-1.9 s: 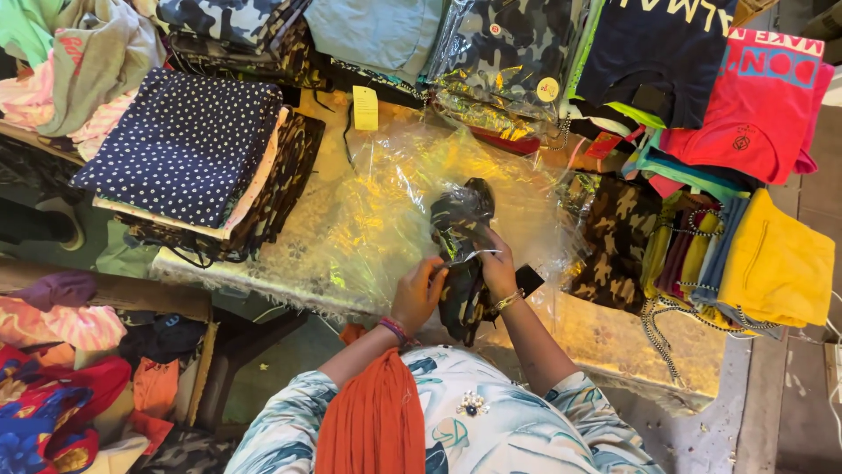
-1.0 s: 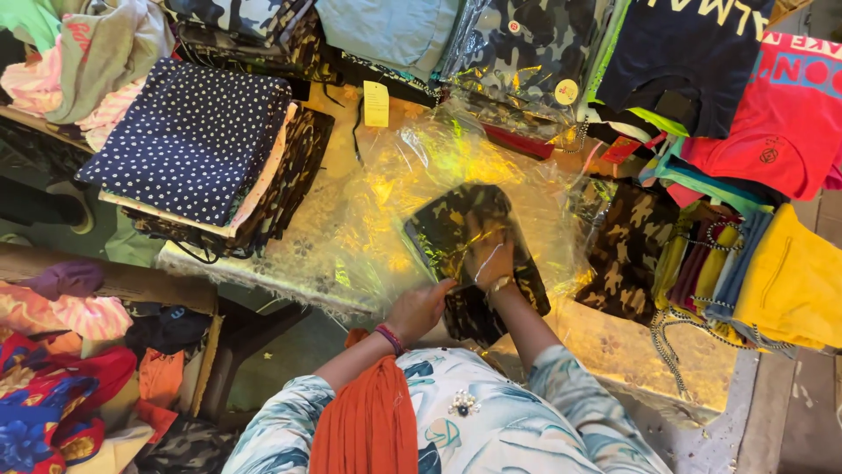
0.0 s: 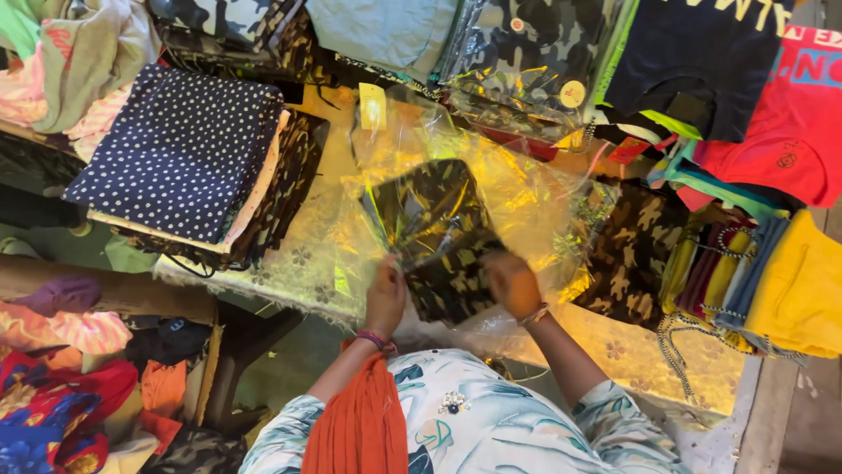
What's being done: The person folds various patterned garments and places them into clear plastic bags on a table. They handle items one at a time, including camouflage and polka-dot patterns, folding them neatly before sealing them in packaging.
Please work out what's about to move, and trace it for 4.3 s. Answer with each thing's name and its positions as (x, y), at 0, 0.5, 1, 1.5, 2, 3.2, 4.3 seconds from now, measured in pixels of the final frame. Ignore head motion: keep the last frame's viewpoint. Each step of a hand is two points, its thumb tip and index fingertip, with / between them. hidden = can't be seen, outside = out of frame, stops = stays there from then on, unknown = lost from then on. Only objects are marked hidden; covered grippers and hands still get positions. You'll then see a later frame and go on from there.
folded camouflage garment: (437, 240) (428, 246) (429, 248) (428, 251) (388, 207) (444, 249) (428, 250)
clear plastic bag: (418, 195) (412, 200) (417, 206) (414, 217) (406, 214) (453, 251) (437, 251)
left hand: (404, 277)/(399, 259) (391, 277)/(382, 254) (387, 279)/(371, 242) (342, 245)/(332, 197) (381, 284)/(392, 273) (514, 323)/(493, 291) (509, 324)/(496, 314)
right hand: (487, 267)/(483, 257) (485, 263)/(486, 232) (490, 245)/(487, 249) (494, 191)/(495, 209) (509, 161)/(501, 159) (508, 297)/(513, 290) (444, 270)/(420, 254)

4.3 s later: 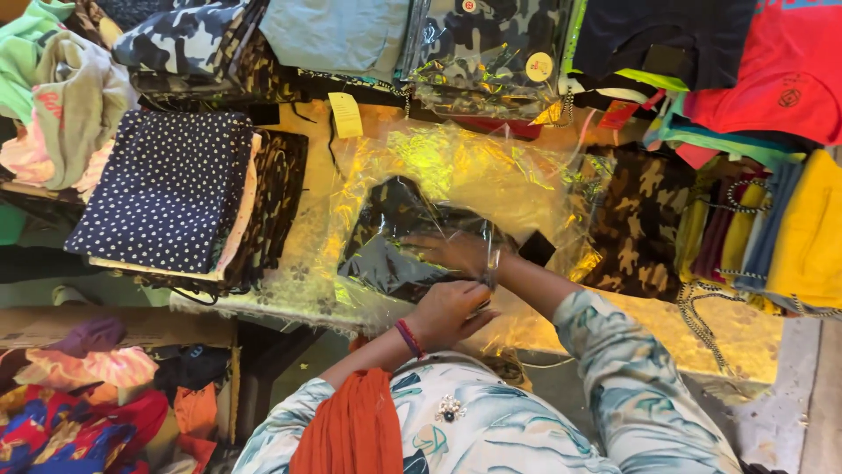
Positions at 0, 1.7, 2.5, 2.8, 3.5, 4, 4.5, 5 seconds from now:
folded camouflage garment: (414, 244) (424, 245) (429, 238) (440, 249) (433, 235) (494, 266) (459, 257) (467, 228)
clear plastic bag: (418, 244) (424, 245) (433, 240) (445, 252) (448, 240) (495, 255) (459, 243) (467, 217)
left hand: (493, 310)/(480, 301) (394, 269)/(355, 226) (399, 266)/(359, 220) (405, 230)/(397, 195) (457, 296)/(472, 271) (443, 248)/(453, 237) (407, 217)/(407, 217) (427, 208)/(426, 184)
right hand: (433, 261)/(407, 248) (388, 243)/(389, 187) (396, 236)/(390, 191) (439, 270)/(418, 247) (563, 261)/(561, 240) (643, 256)/(599, 206) (510, 210)/(509, 200) (538, 192)/(535, 170)

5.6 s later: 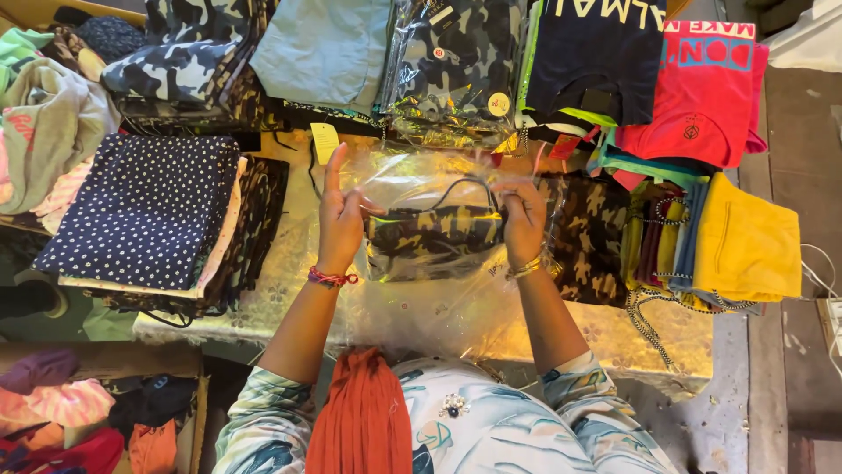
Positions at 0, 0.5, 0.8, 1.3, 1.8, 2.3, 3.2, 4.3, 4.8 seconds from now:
folded camouflage garment: (434, 241) (425, 249) (420, 253) (432, 242) (420, 264) (425, 268) (462, 241) (458, 50) (473, 59)
clear plastic bag: (434, 226) (425, 235) (420, 246) (432, 238) (420, 264) (426, 268) (462, 241) (455, 49) (473, 59)
left hand: (357, 187)/(345, 148) (338, 202)/(359, 202) (343, 206)/(360, 215) (377, 204)/(357, 182) (424, 238)/(409, 202) (400, 218)/(362, 188) (439, 211)/(435, 189) (426, 2)/outside (440, 93)/(429, 67)
right hand: (510, 192)/(501, 188) (503, 224)/(491, 211) (480, 238)/(481, 229) (492, 171)/(490, 174) (462, 214)/(474, 199) (461, 227)/(468, 226) (521, 204)/(515, 199) (501, 238)/(503, 237) (496, 241)/(501, 238)

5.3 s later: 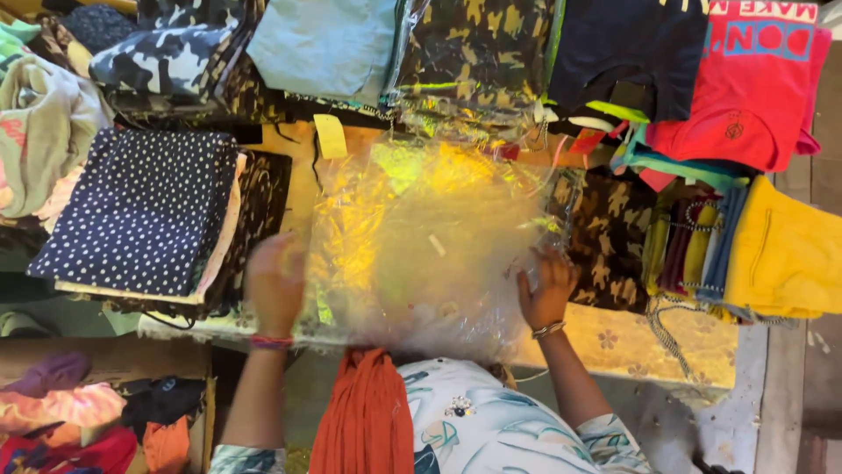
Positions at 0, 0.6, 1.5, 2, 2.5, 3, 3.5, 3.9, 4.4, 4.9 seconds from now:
folded camouflage garment: (605, 237) (605, 237) (619, 242) (477, 331) (421, 217) (444, 252) (498, 275) (496, 290) stops
clear plastic bag: (434, 250) (434, 250) (434, 250) (434, 250) (434, 250) (434, 250) (389, 238) (373, 245) (360, 239) (361, 252)
left hand: (302, 249)/(297, 237) (441, 292)/(430, 239) (442, 288)/(429, 232) (424, 332)/(444, 302) (395, 252)/(376, 233) (432, 295)/(425, 264) (377, 240)/(371, 218) (467, 238)/(439, 197) (413, 254)/(412, 253) (420, 263)/(409, 265)
right hand: (524, 271)/(536, 249) (551, 287)/(577, 244) (656, 248)/(668, 217) (535, 294)/(517, 264) (454, 231)/(466, 218) (441, 244)/(447, 220) (503, 271)/(500, 261) (497, 282)/(493, 276) stops

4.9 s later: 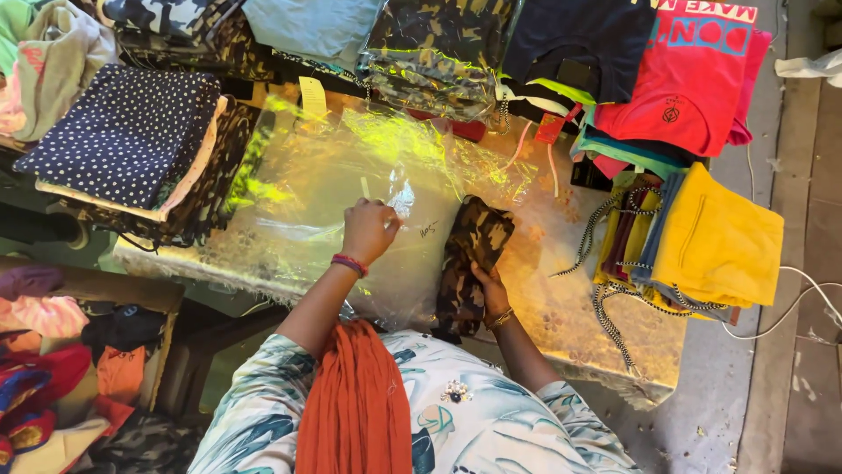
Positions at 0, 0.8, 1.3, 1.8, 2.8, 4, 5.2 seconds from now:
folded camouflage garment: (470, 266) (493, 249) (454, 243) (411, 254) (409, 189) (404, 213) (368, 196)
clear plastic bag: (349, 204) (348, 198) (339, 195) (334, 190) (341, 182) (334, 189) (332, 178)
left hand: (400, 221)/(390, 222) (383, 244)/(382, 242) (391, 233)/(382, 228) (399, 216)/(400, 205) (441, 254)/(452, 241) (417, 269)/(423, 251) (417, 262)/(428, 242)
right hand: (473, 263)/(470, 254) (498, 245)/(491, 234) (462, 259)/(456, 246) (443, 273)/(413, 255) (431, 230)/(427, 199) (392, 233)/(381, 209) (358, 191)/(370, 150)

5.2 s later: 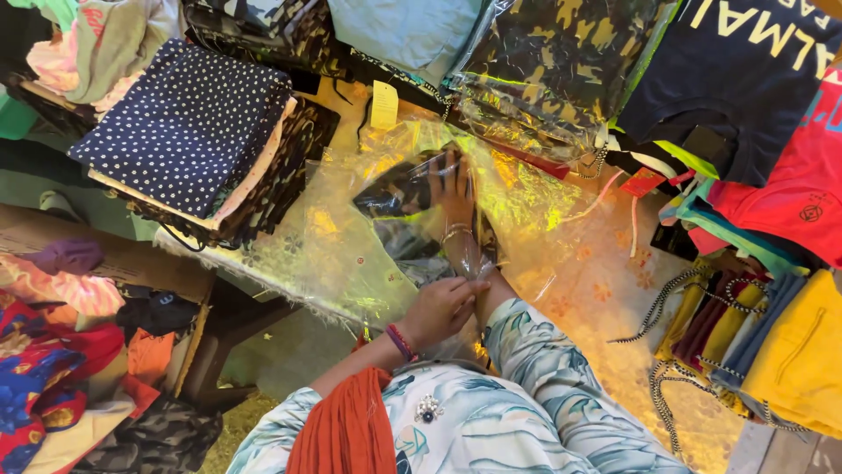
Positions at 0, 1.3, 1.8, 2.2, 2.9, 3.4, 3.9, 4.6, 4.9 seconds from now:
folded camouflage garment: (421, 213) (432, 242) (427, 247) (442, 223) (439, 213) (434, 219) (440, 234) (465, 207) (483, 206)
clear plastic bag: (408, 221) (442, 242) (431, 240) (443, 239) (441, 222) (434, 221) (438, 235) (465, 203) (483, 206)
left hand: (472, 306)/(488, 288) (418, 242)/(434, 227) (384, 213)/(395, 201) (419, 326)/(439, 294) (400, 272)/(405, 281) (378, 263)/(374, 245) (384, 260)/(378, 248) (396, 155)/(395, 148) (419, 209)/(405, 186)
right hand: (411, 206)/(432, 164) (509, 265)/(530, 209) (497, 216)/(504, 197) (533, 298)/(514, 277) (521, 251)/(523, 255) (507, 272)/(490, 250) (508, 226)/(511, 232) (538, 180)/(532, 177) (547, 186)/(542, 183)

